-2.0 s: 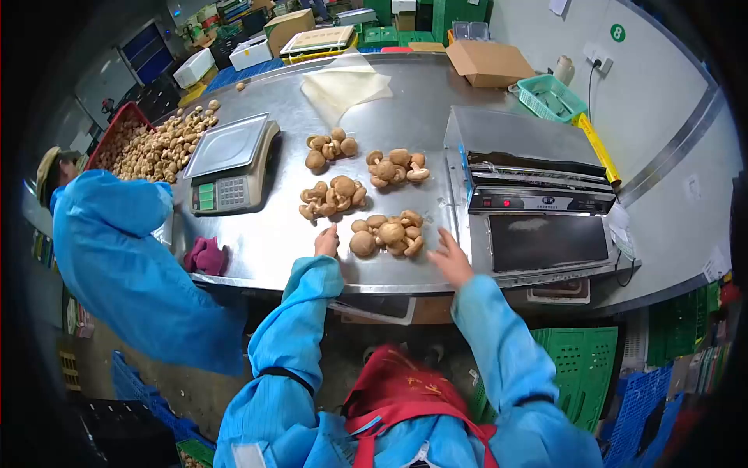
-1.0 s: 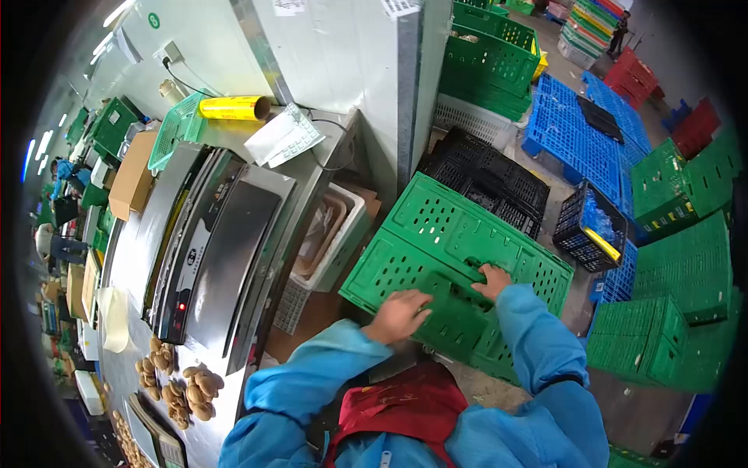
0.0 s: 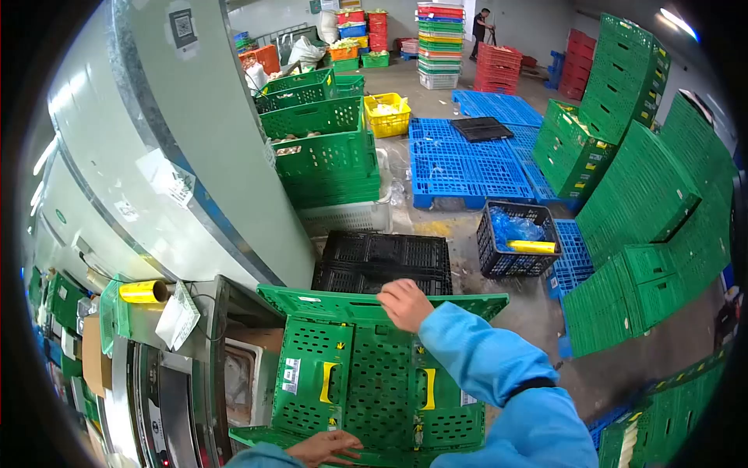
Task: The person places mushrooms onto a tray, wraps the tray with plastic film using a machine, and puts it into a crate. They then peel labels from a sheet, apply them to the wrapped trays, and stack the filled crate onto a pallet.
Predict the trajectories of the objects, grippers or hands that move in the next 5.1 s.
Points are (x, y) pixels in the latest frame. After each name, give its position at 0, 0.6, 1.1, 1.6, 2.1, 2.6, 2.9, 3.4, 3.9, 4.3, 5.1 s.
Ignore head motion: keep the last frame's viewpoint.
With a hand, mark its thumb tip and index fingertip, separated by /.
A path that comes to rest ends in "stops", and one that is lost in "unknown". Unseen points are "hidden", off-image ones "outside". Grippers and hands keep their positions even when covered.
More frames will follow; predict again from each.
green folding crate: (376, 374) (385, 387) (370, 388) (296, 388) stops
clear tray of mushrooms: outside outside outside outside outside hidden hidden (123, 420) stops
sheet of clear plastic film: hidden hidden hidden hidden hidden hidden hidden (142, 433) (142, 433) (115, 430) (128, 419)
left hand: (352, 441)/(358, 434) (352, 419)/(348, 410) (268, 399)/(270, 386) unknown
right hand: (381, 311)/(383, 304) (423, 403)/(429, 399) (487, 384)/(499, 382) unknown

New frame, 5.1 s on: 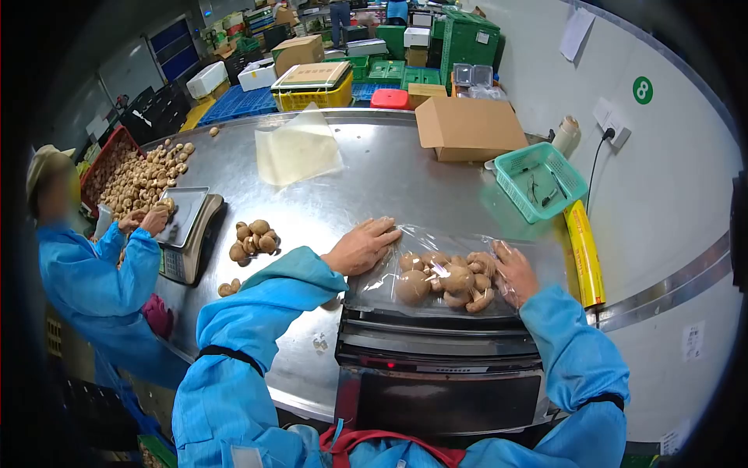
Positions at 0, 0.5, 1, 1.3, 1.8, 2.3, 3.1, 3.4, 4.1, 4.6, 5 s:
clear tray of mushrooms: (445, 280) (445, 280) (448, 289) (447, 309) (427, 398) (418, 419) outside outside outside outside outside
sheet of clear plastic film: (444, 271) (444, 271) (449, 285) (447, 306) (427, 394) (421, 411) outside outside outside outside outside
left hand: (385, 246)/(402, 230) (390, 255)/(403, 243) (398, 260)/(397, 261) (387, 279)/(393, 285) (367, 386)/(370, 392) (359, 396)/(356, 403) outside outside outside outside (303, 429)/(311, 422)
right hand: (496, 273)/(488, 250) (492, 271)/(480, 250) (494, 275)/(483, 277) (503, 288)/(484, 299) (499, 388)/(480, 391) (493, 423)/(484, 432) outside outside outside outside outside

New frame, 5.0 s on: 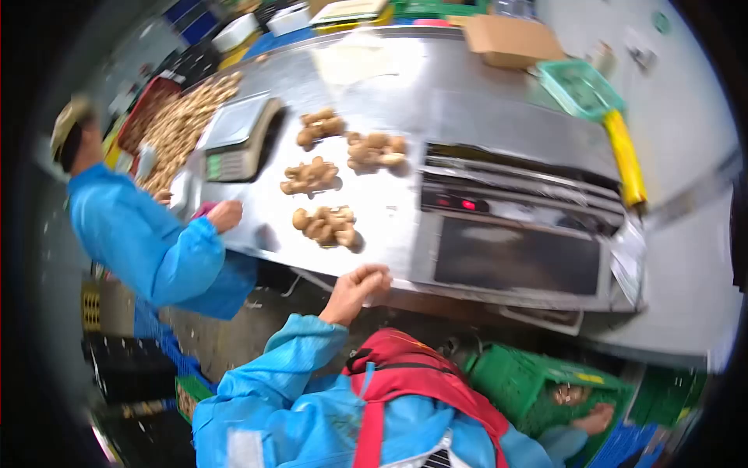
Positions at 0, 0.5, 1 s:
clear tray of mushrooms: (326, 226) (327, 225) (367, 134)
left hand: (379, 277)/(386, 273) (284, 210)/(293, 213) (306, 121)/(328, 120)
right hand: (606, 403)/(605, 397) (349, 232)/(362, 208) (410, 140)/(426, 118)

